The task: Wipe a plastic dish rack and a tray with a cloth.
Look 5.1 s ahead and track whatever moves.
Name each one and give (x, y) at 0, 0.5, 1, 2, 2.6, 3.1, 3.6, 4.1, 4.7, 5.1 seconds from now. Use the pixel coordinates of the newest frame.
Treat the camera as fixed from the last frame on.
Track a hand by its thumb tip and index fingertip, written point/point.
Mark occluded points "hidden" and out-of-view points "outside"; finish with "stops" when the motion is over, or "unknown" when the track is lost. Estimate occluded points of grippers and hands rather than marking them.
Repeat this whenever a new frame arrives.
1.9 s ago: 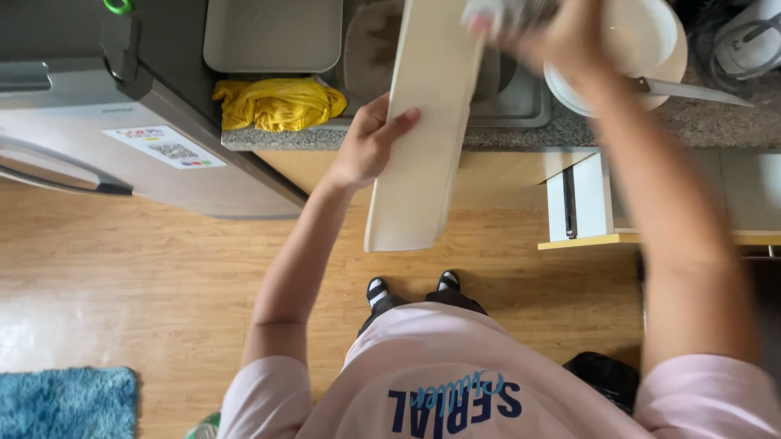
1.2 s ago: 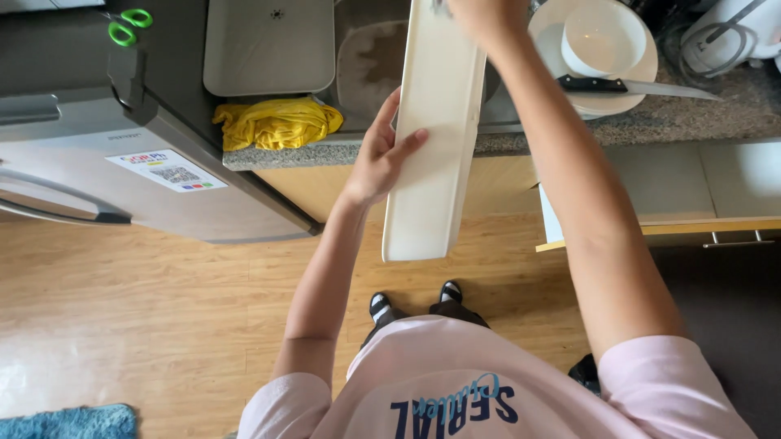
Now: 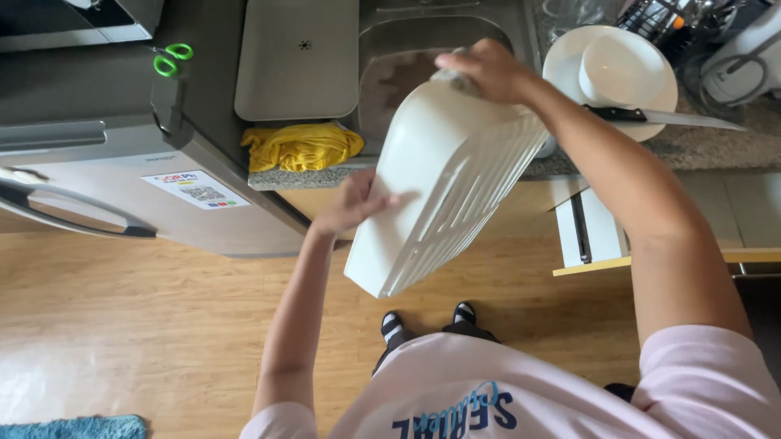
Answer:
white slatted plastic dish rack: (445, 183) (437, 219) (393, 239) (419, 244) (365, 236) (350, 235) (350, 248) (410, 270) (574, 317) (710, 345)
grey wiping cloth: (454, 76) (413, 146) (417, 179) (468, 173) (386, 175) (400, 198) (438, 190) (452, 249) (622, 319) outside
left hand: (397, 201)/(397, 182) (396, 154)/(401, 181) (378, 190)/(368, 226) (392, 240)/(394, 229) (376, 182)/(365, 208) (345, 193)/(332, 223) (320, 222)/(309, 249) (405, 240)/(389, 261) (559, 269)/(531, 282) (604, 233)/(586, 254)
right hand: (444, 76)/(454, 86) (405, 159)/(410, 155) (410, 189)/(417, 177) (450, 158)/(458, 181) (379, 175)/(385, 186) (394, 193)/(396, 203) (429, 187)/(433, 198) (446, 258)/(451, 240) (617, 316)/(646, 309) outside

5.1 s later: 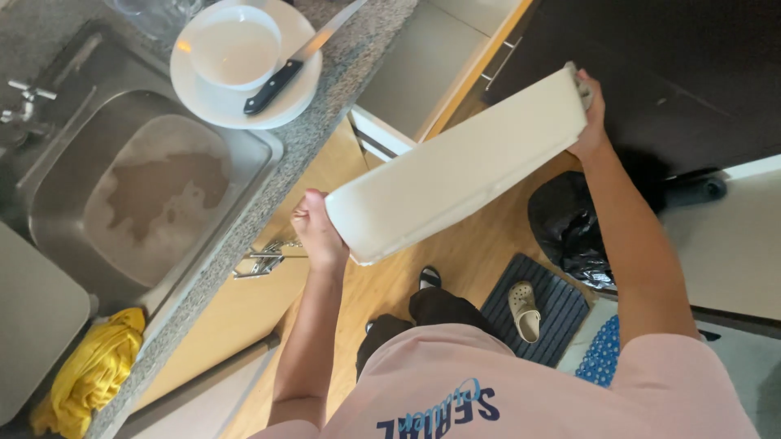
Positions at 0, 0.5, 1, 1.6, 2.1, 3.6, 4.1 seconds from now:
white slatted plastic dish rack: (454, 168) (503, 138) (481, 108) (467, 128) (504, 120) (499, 112) (448, 92)
grey wiping cloth: (581, 88) (599, 26) (499, 37) (534, 76) (633, 59) (510, 105) (585, 4)
left hand: (315, 193)/(325, 217) (416, 169)/(394, 169) (455, 53)/(436, 92) (450, 85)/(426, 113) (400, 82)/(400, 114) (429, 82)/(432, 115) (307, 130)/(338, 142)
right hand: (579, 75)/(545, 79) (585, 19)/(575, 33) (490, 34)/(499, 10) (519, 68)/(534, 61) (636, 39)/(615, 43) (503, 116)/(519, 96) (569, 4)/outside

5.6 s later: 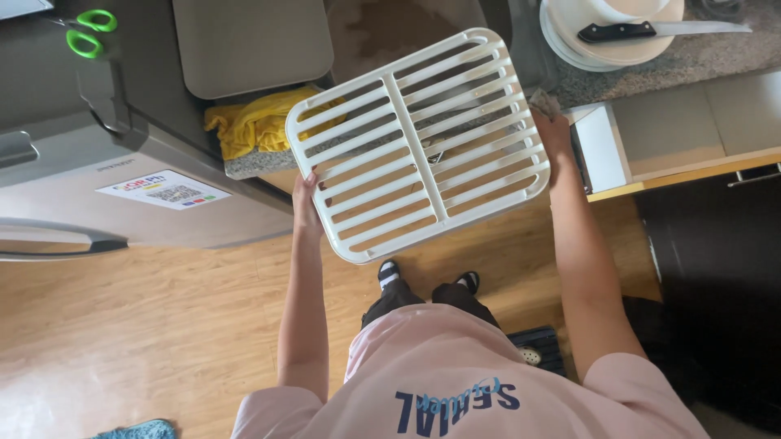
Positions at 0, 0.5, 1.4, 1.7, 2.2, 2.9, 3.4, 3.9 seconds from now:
grey wiping cloth: (544, 106) (547, 110) (425, 67) (399, 87) (367, 87) (381, 93) (309, 139) (391, 111)
left hand: (311, 174)/(315, 167) (310, 158)/(305, 146) (311, 152)/(312, 144) (310, 149)/(306, 146) (319, 148)/(311, 146) (317, 149)/(309, 150) (313, 152)/(306, 149) (307, 150)/(305, 150)
right hand: (517, 102)/(529, 113) (525, 105)/(537, 106) (414, 71)/(427, 59) (385, 91)/(395, 74) (341, 101)/(359, 88) (386, 100)/(380, 85) (294, 154)/(288, 148) (378, 114)/(390, 99)

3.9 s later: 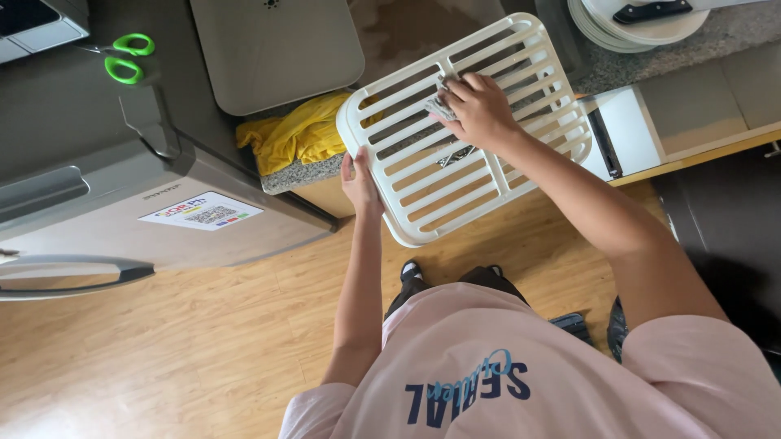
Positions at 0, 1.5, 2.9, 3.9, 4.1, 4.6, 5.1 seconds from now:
white slatted plastic dish rack: (466, 128) (476, 133) (466, 115) (462, 113) (460, 114) (451, 106) (449, 107)
grey wiping cloth: (444, 102) (499, 80) (485, 113) (470, 110) (466, 107) (375, 163) (457, 118)
left hand: (361, 151)/(353, 152) (362, 150)/(358, 151) (354, 146)/(352, 151) (350, 140)/(349, 149) (347, 140)/(346, 150) (336, 140)/(334, 151) (337, 142)/(337, 153)
right hand: (432, 107)/(443, 90) (482, 80)/(499, 75) (469, 126)/(474, 114) (455, 110)/(468, 104) (442, 108)/(454, 109) (349, 196)/(359, 182) (445, 116)/(457, 108)

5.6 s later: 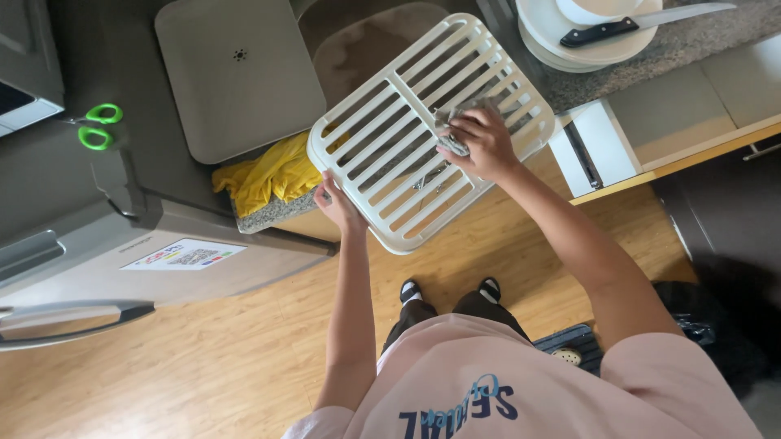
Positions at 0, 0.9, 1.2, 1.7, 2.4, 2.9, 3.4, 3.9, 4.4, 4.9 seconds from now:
white slatted plastic dish rack: (432, 130) (426, 133) (423, 126) (418, 128) (421, 121) stops
grey wiping cloth: (459, 127) (459, 146) (468, 132) (493, 88) (438, 145) (430, 154) (425, 160) (482, 114) (438, 136) (426, 159)
right hand: (436, 142)/(444, 132) (439, 168)/(444, 156) (442, 157)/(446, 139) (479, 87)/(491, 84) (404, 173)/(414, 164) (397, 188)/(399, 174) (394, 190)/(388, 169) (472, 108)/(469, 99) (397, 162)/(404, 157) (388, 200)/(390, 188)

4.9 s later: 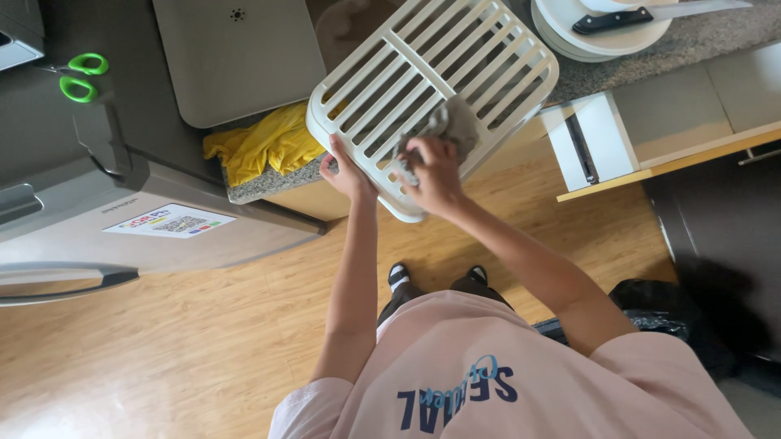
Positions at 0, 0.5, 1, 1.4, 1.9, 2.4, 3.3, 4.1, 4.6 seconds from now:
white slatted plastic dish rack: (432, 93) (440, 92) (444, 92) (442, 87) (438, 83) (439, 82) (438, 74) (429, 78) (427, 79)
grey wiping cloth: (442, 132) (544, 93) (520, 97) (540, 38) (506, 105) (505, 96) (537, 41) (474, 113) (434, 169)
left hand: (331, 131)/(333, 149) (338, 139)/(341, 152) (344, 144)/(345, 156) (344, 141)/(347, 153) (340, 128)/(343, 148) (342, 140)/(344, 150) (344, 135)/(345, 149) (332, 127)/(337, 148) (331, 125)/(335, 146)
right hand: (399, 173)/(402, 161) (591, 56)/(572, 52) (486, 113)/(493, 103) (536, 42)/(549, 22) (492, 112)/(499, 100) (499, 98)/(510, 84) (527, 47)/(537, 33) (463, 122)/(471, 107) (415, 189)/(412, 179)

